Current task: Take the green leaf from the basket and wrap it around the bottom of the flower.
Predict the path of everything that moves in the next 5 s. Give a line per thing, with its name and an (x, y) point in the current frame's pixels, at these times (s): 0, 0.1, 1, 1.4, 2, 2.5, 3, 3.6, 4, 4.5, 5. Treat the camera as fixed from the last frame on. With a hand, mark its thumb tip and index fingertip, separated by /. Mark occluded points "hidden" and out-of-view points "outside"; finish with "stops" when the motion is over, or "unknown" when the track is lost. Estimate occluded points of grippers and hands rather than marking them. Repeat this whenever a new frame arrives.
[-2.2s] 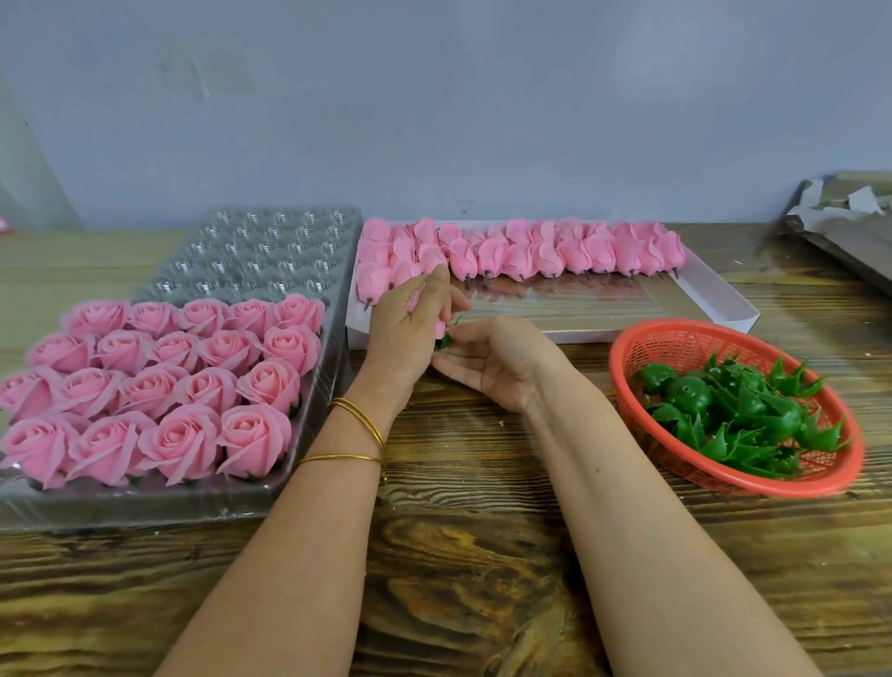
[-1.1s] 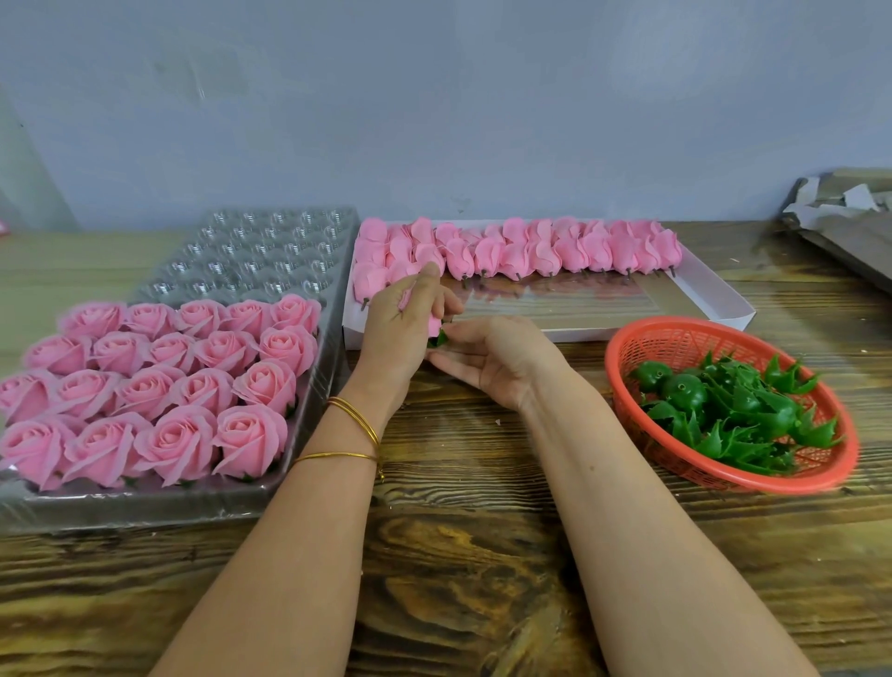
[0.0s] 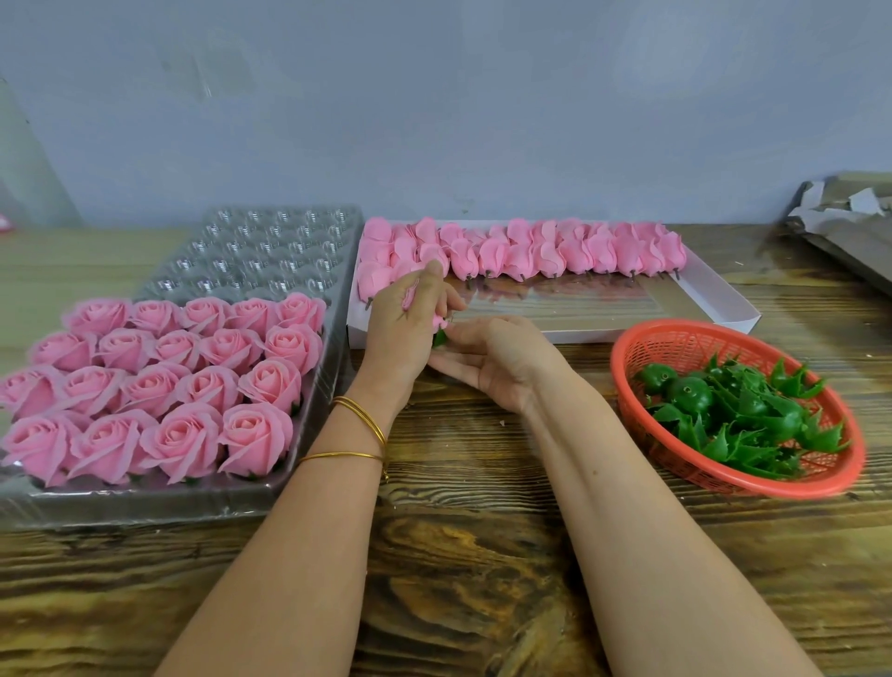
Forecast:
left hand: (433, 260)/(449, 311) (433, 260)/(451, 311) (429, 261)/(444, 312) (429, 260)/(444, 310) (428, 262)/(446, 313) (435, 260)/(469, 299) (436, 261)/(463, 303) (431, 258)/(468, 285) (432, 256)/(471, 282) stops
right hand: (439, 337)/(432, 329) (439, 335)/(430, 329) (443, 341)/(442, 329) (436, 354)/(440, 324) (440, 330)/(434, 317) (440, 349)/(437, 322) (437, 344)/(443, 323) (443, 324)/(437, 310) (443, 329)/(436, 312) (436, 334)/(433, 310) (446, 320)/(440, 304)

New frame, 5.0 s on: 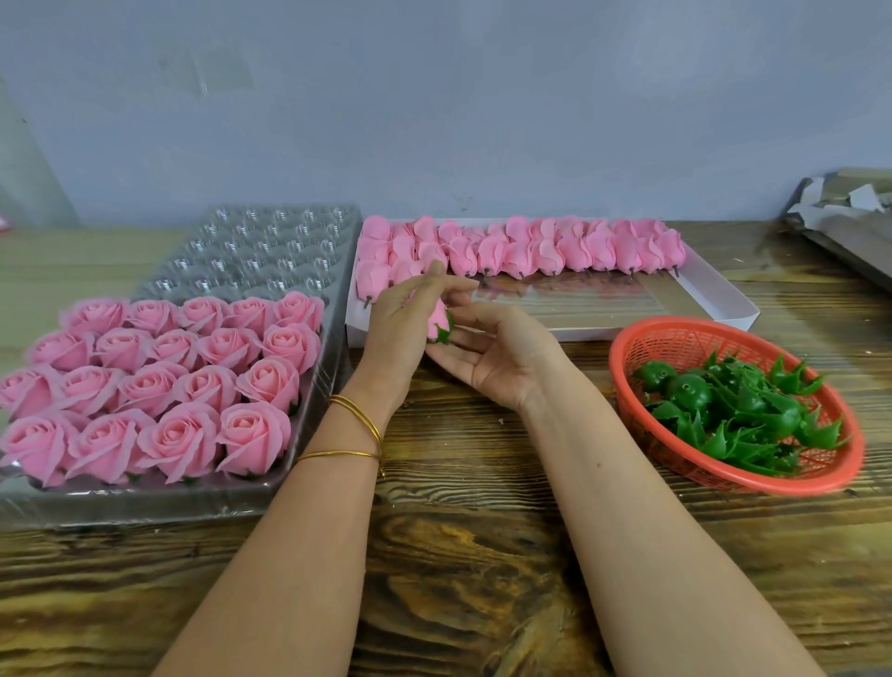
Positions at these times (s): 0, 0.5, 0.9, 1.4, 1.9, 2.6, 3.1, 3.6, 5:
green plastic leaf calyx: (443, 332) (444, 344) (442, 342) (439, 341) (439, 343) (441, 345) (440, 343) (440, 334) (430, 348)
left hand: (444, 262)/(476, 282) (457, 273)/(486, 297) (452, 271)/(479, 297) (451, 270)/(481, 297) (455, 269)/(482, 298) (455, 272)/(482, 296) (447, 269)/(476, 283) (439, 259)/(470, 299) (462, 267)/(482, 288)
right hand: (444, 318)/(438, 302) (443, 324)/(442, 320) (447, 336)/(434, 313) (439, 324)/(432, 307) (439, 327)/(430, 306) (437, 311)/(428, 305) (440, 323)/(427, 306) (442, 336)/(424, 308) (433, 342)/(418, 317)

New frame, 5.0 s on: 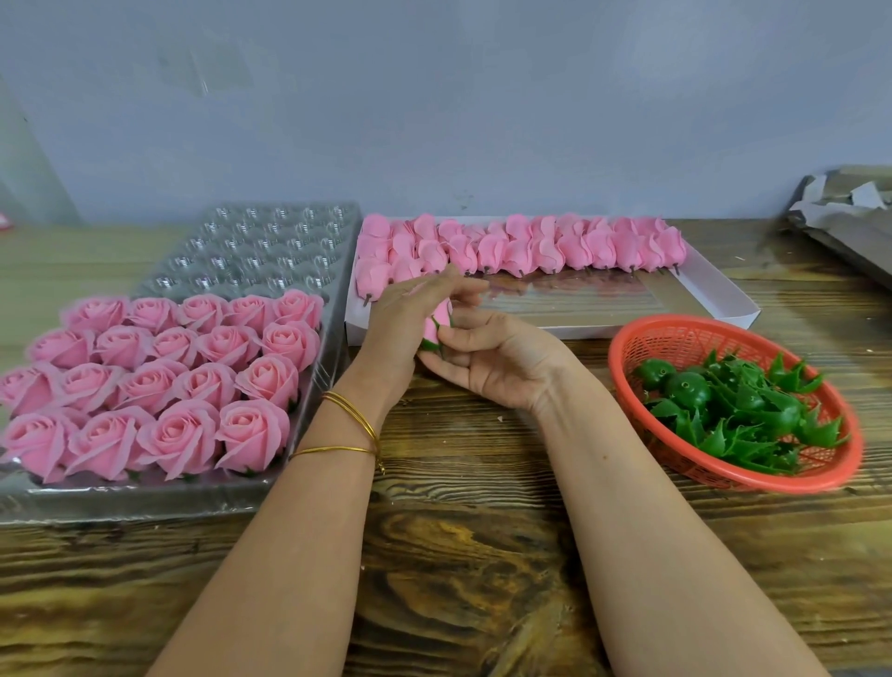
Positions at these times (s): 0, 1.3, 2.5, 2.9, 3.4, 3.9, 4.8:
pink artificial rose: (438, 318) (427, 294) (442, 316) (447, 305) (454, 315) (456, 325) (446, 302)
left hand: (461, 265)/(481, 286) (476, 297)/(470, 298) (467, 302)/(479, 315) (460, 305)/(469, 320) (474, 314)/(478, 323) (464, 331)/(472, 323) (451, 301)/(462, 324)
right hand: (432, 340)/(417, 315) (432, 340)/(421, 291) (429, 287)/(423, 312) (413, 308)/(411, 282) (461, 269)/(452, 283) (455, 292)/(458, 315) (408, 302)/(411, 285)

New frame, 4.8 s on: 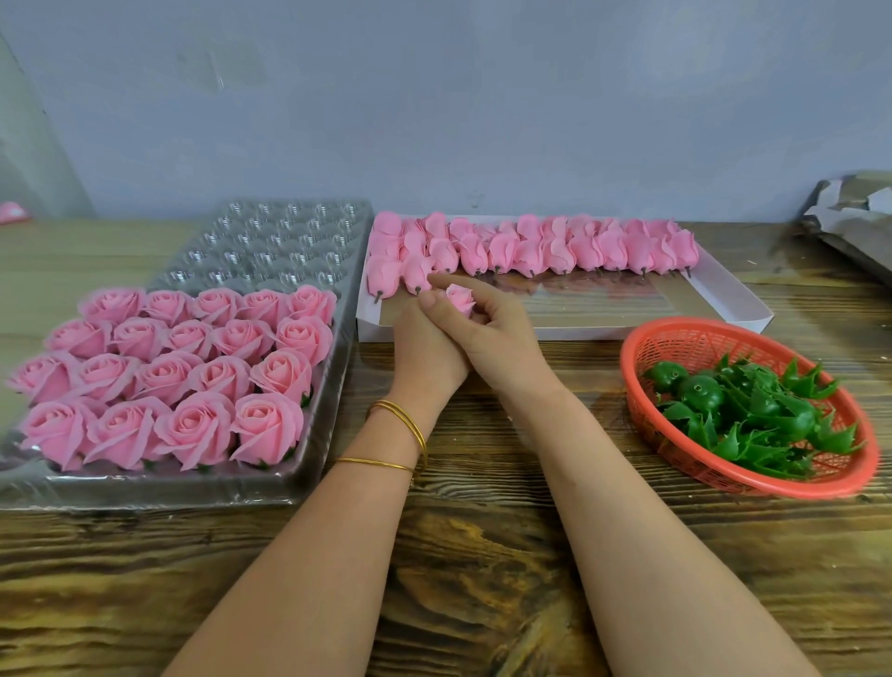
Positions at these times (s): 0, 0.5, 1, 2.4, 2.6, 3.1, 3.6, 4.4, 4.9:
pink artificial rose: (459, 300) (461, 306) (479, 321) (467, 310) (471, 313) (476, 321) (470, 320) (470, 307) (467, 305)
left hand: (463, 299)/(474, 323) (495, 312)/(501, 325) (509, 359)/(512, 349) (505, 349)/(489, 327) (505, 356)/(487, 346) (513, 362)/(513, 330) (489, 335)/(498, 335) (479, 303)/(493, 317) (471, 306)/(485, 327)
right hand: (421, 299)/(424, 282) (444, 307)/(433, 279) (473, 276)/(459, 295) (469, 276)/(441, 288) (472, 281)/(443, 288) (469, 287)/(464, 298) (473, 277)/(483, 315) (438, 293)/(442, 295) (424, 320)/(426, 291)

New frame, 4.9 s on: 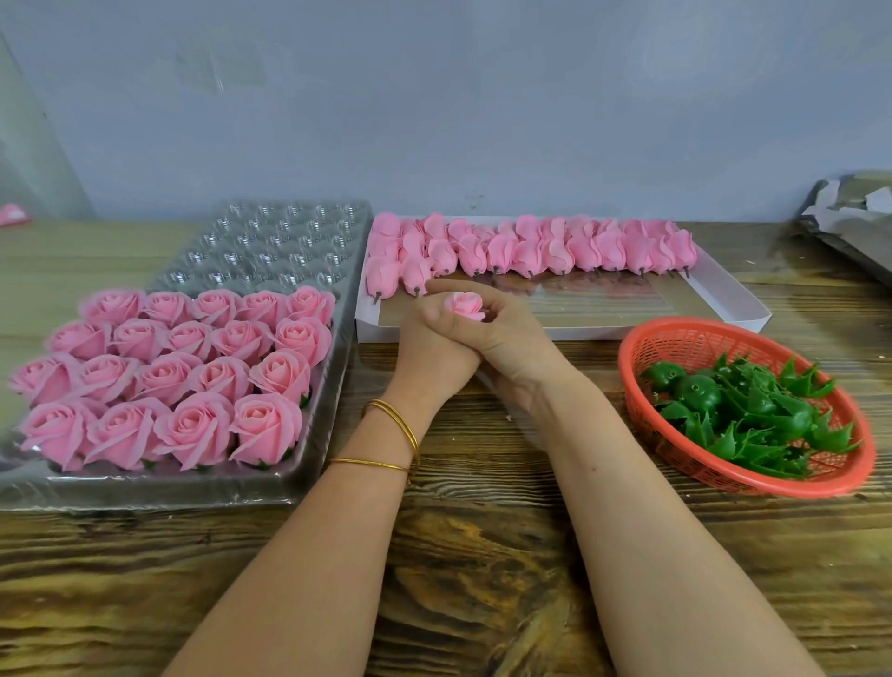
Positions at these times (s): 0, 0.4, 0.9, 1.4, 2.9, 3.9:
pink artificial rose: (466, 306) (480, 322) (478, 325) (462, 313) (459, 309) (468, 306)
left hand: (469, 306)/(483, 328) (513, 364)/(500, 354) (519, 379)/(482, 359) (515, 358)/(475, 349) (476, 317)/(482, 319) (471, 300)/(480, 313)
right hand: (422, 321)/(425, 292) (487, 260)/(459, 283) (473, 270)/(446, 304) (460, 301)/(433, 294) (466, 297)/(437, 280) (439, 300)/(442, 304)

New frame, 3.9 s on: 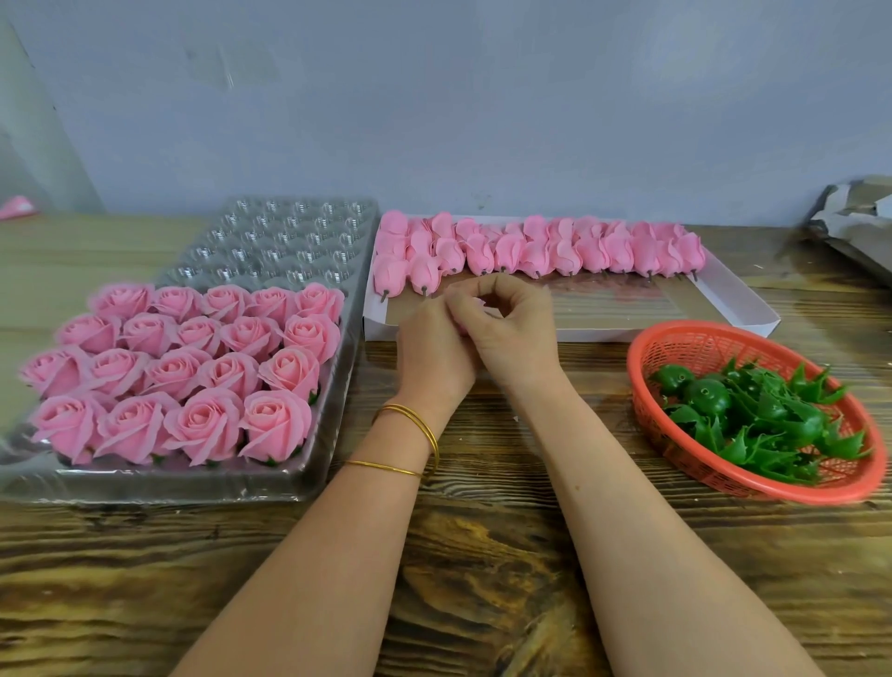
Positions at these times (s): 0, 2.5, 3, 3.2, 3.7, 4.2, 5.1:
pink artificial rose: (477, 306) (484, 311) (500, 336) (490, 339) (490, 319) (487, 320) (484, 337)
left hand: (481, 300)/(489, 313) (494, 321)/(503, 322) (527, 384)/(516, 369) (522, 389)/(524, 372) (524, 379)/(544, 357) (522, 374)/(531, 345) (522, 367)/(524, 343)
right hand: (449, 299)/(451, 303) (440, 307)/(438, 295) (490, 255)/(451, 303) (461, 275)/(437, 320) (434, 309)/(424, 315) (426, 328)/(444, 291) (459, 266)/(436, 306)

